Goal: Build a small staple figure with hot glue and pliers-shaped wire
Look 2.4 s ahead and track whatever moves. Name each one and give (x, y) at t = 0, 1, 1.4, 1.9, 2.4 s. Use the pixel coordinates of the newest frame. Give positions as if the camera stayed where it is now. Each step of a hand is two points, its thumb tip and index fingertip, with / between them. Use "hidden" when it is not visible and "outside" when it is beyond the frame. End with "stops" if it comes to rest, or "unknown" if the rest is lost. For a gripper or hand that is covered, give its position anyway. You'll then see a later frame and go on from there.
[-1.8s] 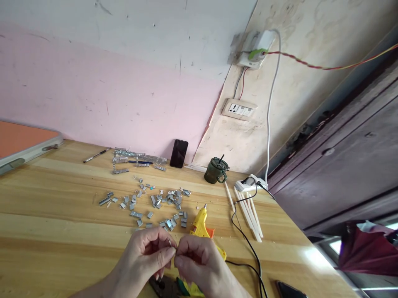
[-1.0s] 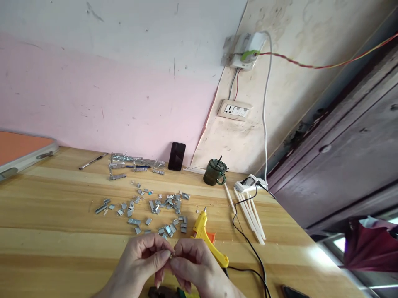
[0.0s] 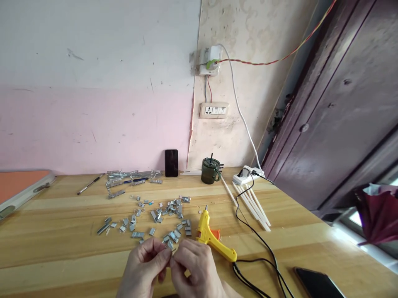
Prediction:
small bent metal wire piece: (172, 254) (172, 271) (168, 257) stops
left hand: (173, 246)/(164, 261) (174, 265)/(174, 272) (174, 256)/(174, 265) (172, 253)/(170, 265) (173, 251)/(169, 261)
right hand: (176, 258)/(182, 281) (171, 267)/(177, 267) (171, 248)/(177, 255) (170, 255)/(177, 262) (170, 254)/(177, 267)

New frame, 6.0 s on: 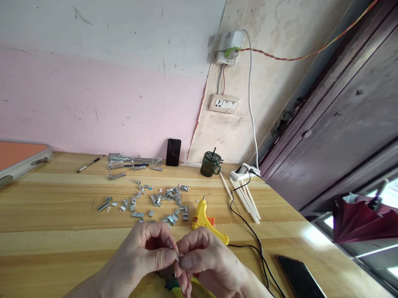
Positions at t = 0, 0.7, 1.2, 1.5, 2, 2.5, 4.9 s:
small bent metal wire piece: (175, 255) (169, 236) (171, 234) (172, 236) (174, 238) (175, 242) (167, 226)
left hand: (183, 249)/(176, 259) (173, 232)/(163, 244) (172, 232)/(166, 245) (176, 233)/(173, 247) (177, 237)/(173, 252) (174, 239)/(165, 262) (169, 222)/(164, 230)
right hand: (182, 264)/(175, 273) (179, 245)/(181, 251) (179, 241)/(181, 248) (178, 240)/(176, 248) (175, 243)/(182, 256) (177, 248)/(173, 268) unknown

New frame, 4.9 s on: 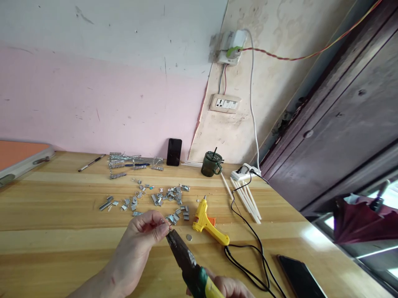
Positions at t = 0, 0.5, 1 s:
left hand: (171, 221)/(165, 229) (172, 223)/(167, 234) (168, 222)/(160, 238)

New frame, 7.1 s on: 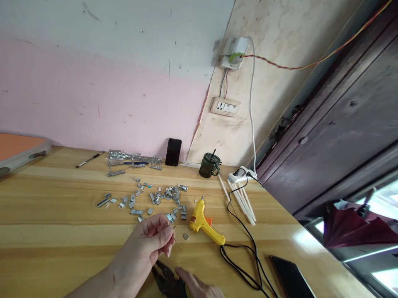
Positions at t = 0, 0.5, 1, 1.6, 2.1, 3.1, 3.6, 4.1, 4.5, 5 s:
small bent metal wire piece: (173, 226) (179, 238) (181, 243) (181, 246) (183, 254) (181, 243) (177, 237) stops
left hand: (176, 225)/(169, 237) (185, 233)/(177, 240) (187, 237)/(180, 252) (186, 240)/(177, 255) (185, 241)/(176, 254) (184, 237)/(179, 254) (180, 230)/(174, 244) (177, 230)/(171, 241) (182, 228)/(175, 238) (181, 232)/(172, 240)

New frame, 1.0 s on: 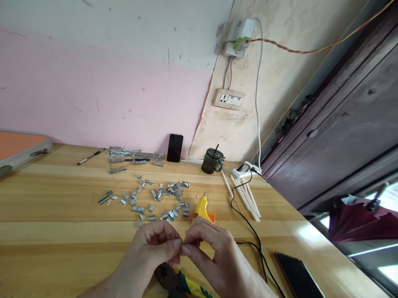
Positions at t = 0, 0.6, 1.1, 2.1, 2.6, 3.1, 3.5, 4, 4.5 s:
small bent metal wire piece: (182, 243) (182, 246) (184, 255) (182, 243) (177, 237) stops
left hand: (188, 237)/(181, 252) (188, 240)/(177, 255) (186, 241)/(177, 254) (184, 237)/(179, 254) (181, 230)/(175, 244) (178, 229)/(172, 241) (183, 227)/(176, 237) (181, 231)/(173, 239) (180, 229)/(168, 242)
right hand: (187, 246)/(188, 254) (186, 243)/(188, 262) (186, 251)/(186, 257) (183, 245)/(187, 253) (179, 238)/(180, 242) (181, 239)/(182, 243) (182, 238)/(183, 244) (179, 238)/(182, 243) (183, 237)/(177, 252)

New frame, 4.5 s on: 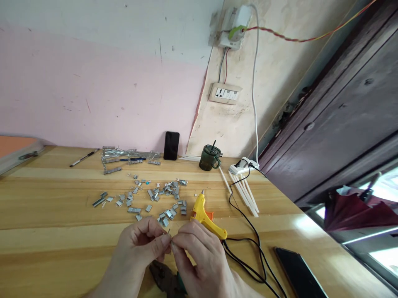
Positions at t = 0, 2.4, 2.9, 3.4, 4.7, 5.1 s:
small bent metal wire piece: (171, 238) (168, 229) (167, 227) (170, 231) (162, 220) (168, 231)
left hand: (175, 232)/(163, 247) (171, 222)/(164, 232) (171, 223)/(163, 238) (175, 222)/(166, 237) (165, 215)/(159, 231) (169, 225)/(165, 241)

